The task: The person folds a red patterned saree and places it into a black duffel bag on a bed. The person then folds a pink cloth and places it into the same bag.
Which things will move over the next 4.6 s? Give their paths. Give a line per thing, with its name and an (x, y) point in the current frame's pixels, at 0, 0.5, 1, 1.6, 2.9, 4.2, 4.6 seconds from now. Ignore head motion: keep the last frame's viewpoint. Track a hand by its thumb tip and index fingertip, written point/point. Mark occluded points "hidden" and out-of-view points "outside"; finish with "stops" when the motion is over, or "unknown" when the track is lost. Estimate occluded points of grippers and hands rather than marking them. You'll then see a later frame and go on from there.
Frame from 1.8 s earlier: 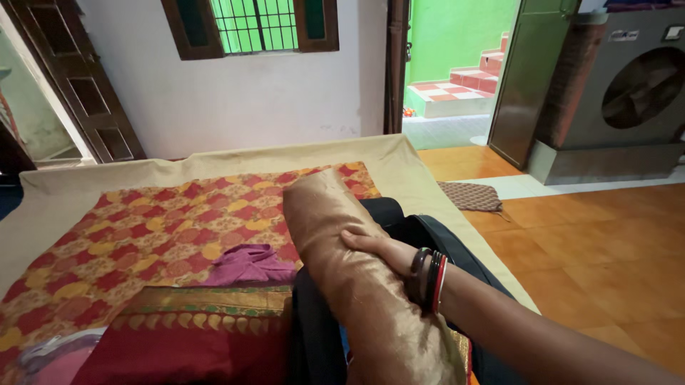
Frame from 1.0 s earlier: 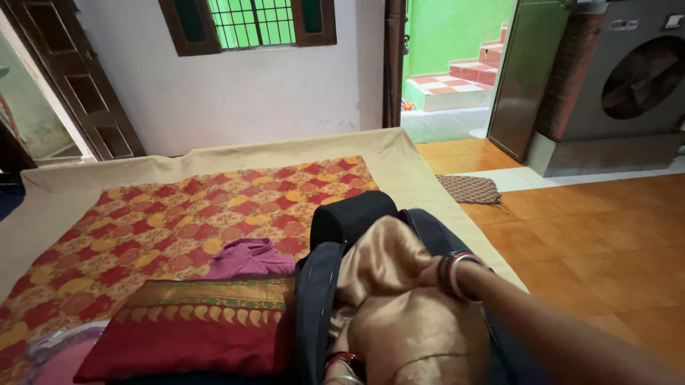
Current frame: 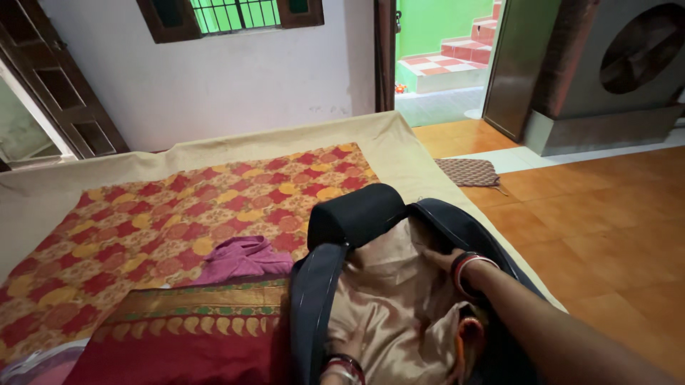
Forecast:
golden satin cloth: (391, 305) (385, 312) (397, 321) (400, 311) (391, 320) (399, 322) (383, 355)
left hand: (365, 318)/(341, 333) (367, 320)/(334, 320) (400, 337)/(368, 274) (395, 337)/(377, 289) (396, 331)/(389, 294) (382, 323)/(369, 284) (311, 265)/(301, 241)
right hand: (425, 264)/(449, 257) (393, 285)/(386, 242) (389, 297)/(387, 252) (406, 272)/(401, 243) (398, 345)/(387, 321) (413, 274)/(405, 262) (364, 243)/(375, 228)

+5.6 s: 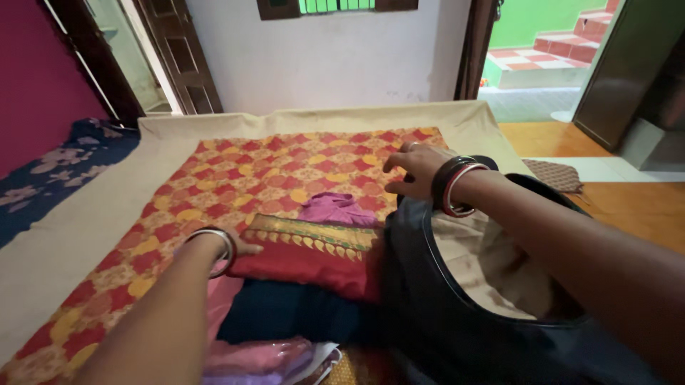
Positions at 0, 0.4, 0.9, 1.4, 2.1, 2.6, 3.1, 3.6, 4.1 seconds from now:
red patterned saree: (310, 257) (311, 255) (330, 250) (342, 197) (395, 148) (421, 176) (413, 234) (428, 242) (424, 208)
left hand: (259, 251)/(237, 235) (256, 241)/(245, 249) (291, 220)/(289, 219) (337, 84)/(336, 84) (290, 153)/(284, 169) (329, 128)/(339, 141) (348, 154)/(339, 164) (358, 139)/(370, 178) (338, 184)/(331, 183)
right hand: (390, 189)/(390, 170) (374, 213)/(371, 186) (375, 227)/(364, 191) (357, 181)/(366, 160) (417, 87)/(413, 81) (467, 103)/(469, 108) (399, 186)/(403, 177) (386, 180)/(396, 174) (483, 93)/(467, 94)

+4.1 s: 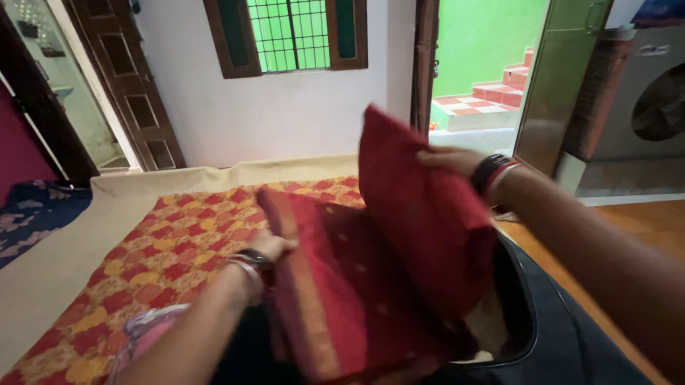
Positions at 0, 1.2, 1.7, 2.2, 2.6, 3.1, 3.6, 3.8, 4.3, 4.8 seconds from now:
red patterned saree: (380, 262) (425, 310) (454, 301) (439, 305) (439, 305) (441, 303) (415, 298) (401, 296) (358, 289) (359, 295)
left hand: (298, 243)/(292, 241) (291, 272)/(288, 274) (344, 229)/(352, 256) (383, 266)/(347, 249) (341, 255)/(348, 270) (346, 240)/(354, 251) (294, 262)/(296, 273) (255, 268)/(257, 281) (121, 276)/(113, 268) (87, 264)/(77, 258)
right hand: (422, 154)/(410, 154) (424, 239)/(423, 216) (343, 264)/(340, 254) (374, 227)/(367, 250) (380, 221)/(376, 247) (359, 259)/(356, 253) (431, 236)/(429, 227) (488, 231)/(485, 217) (565, 209)/(570, 208) (579, 197)/(582, 191)

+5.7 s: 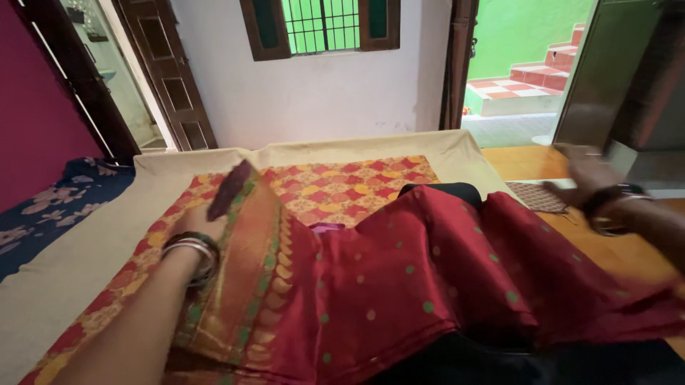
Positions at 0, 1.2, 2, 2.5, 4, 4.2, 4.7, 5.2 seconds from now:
red patterned saree: (391, 283) (437, 281) (443, 273) (412, 278) (359, 290) (351, 291) (351, 291) (358, 301)
left hand: (227, 217)/(219, 211) (418, 237)/(390, 191) (397, 214)/(354, 188) (315, 214)/(309, 203) (152, 247)/(151, 240) (138, 249)/(138, 242) (139, 244)/(134, 234) (178, 244)/(180, 232)
right hand: (542, 190)/(557, 147) (401, 179)/(403, 184) (379, 158)/(353, 172) (392, 211)/(384, 201) (423, 375)/(374, 294) (404, 338)/(365, 291) (357, 378)/(326, 324) (431, 304)/(408, 277)

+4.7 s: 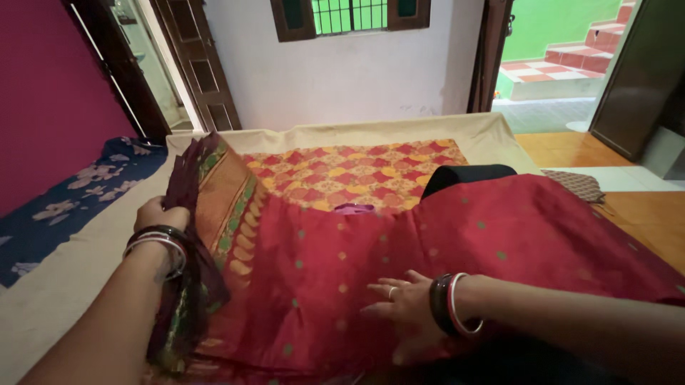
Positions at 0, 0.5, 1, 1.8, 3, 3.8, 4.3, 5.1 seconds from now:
red patterned saree: (380, 267) (387, 277) (430, 276) (470, 283) (469, 287) (467, 281) (476, 271) (467, 269)
left hand: (181, 212)/(176, 203) (217, 214)/(217, 204) (322, 193)/(323, 188) (398, 180)/(390, 195) (380, 194)/(379, 203) (365, 189)/(361, 197) (386, 183)/(373, 193) (355, 153)/(351, 161)
right hand: (392, 347)/(360, 295) (464, 283)/(440, 256) (430, 239)/(420, 215) (365, 226)/(366, 203) (369, 246)/(383, 204) (364, 242)/(366, 201) (379, 222)/(380, 211) (359, 194)/(357, 173)

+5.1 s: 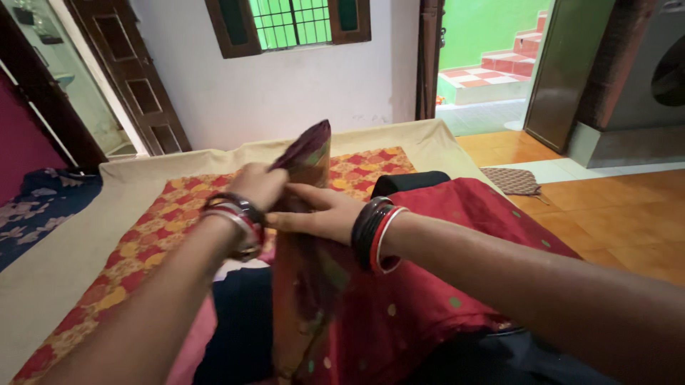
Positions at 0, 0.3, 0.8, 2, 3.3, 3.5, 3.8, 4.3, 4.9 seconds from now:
red patterned saree: (401, 283) (379, 281) (392, 274) (407, 258) (337, 228) (352, 213) (384, 207) (456, 193) (485, 216)
left hand: (281, 175)/(282, 183) (220, 220)/(213, 212) (227, 234)/(218, 233) (370, 150)/(358, 144) (243, 69)/(244, 68) (319, 86)/(306, 93) (338, 94)/(340, 97) (376, 161)/(370, 170) (381, 202)/(374, 202)
right hand: (278, 220)/(282, 196) (370, 188)/(368, 179) (511, 225)/(519, 209) (360, 206)/(345, 178) (313, 159)/(299, 112) (344, 136)/(333, 108) (367, 129)/(362, 107) (539, 63)/(538, 45) (641, 120)/(647, 104)

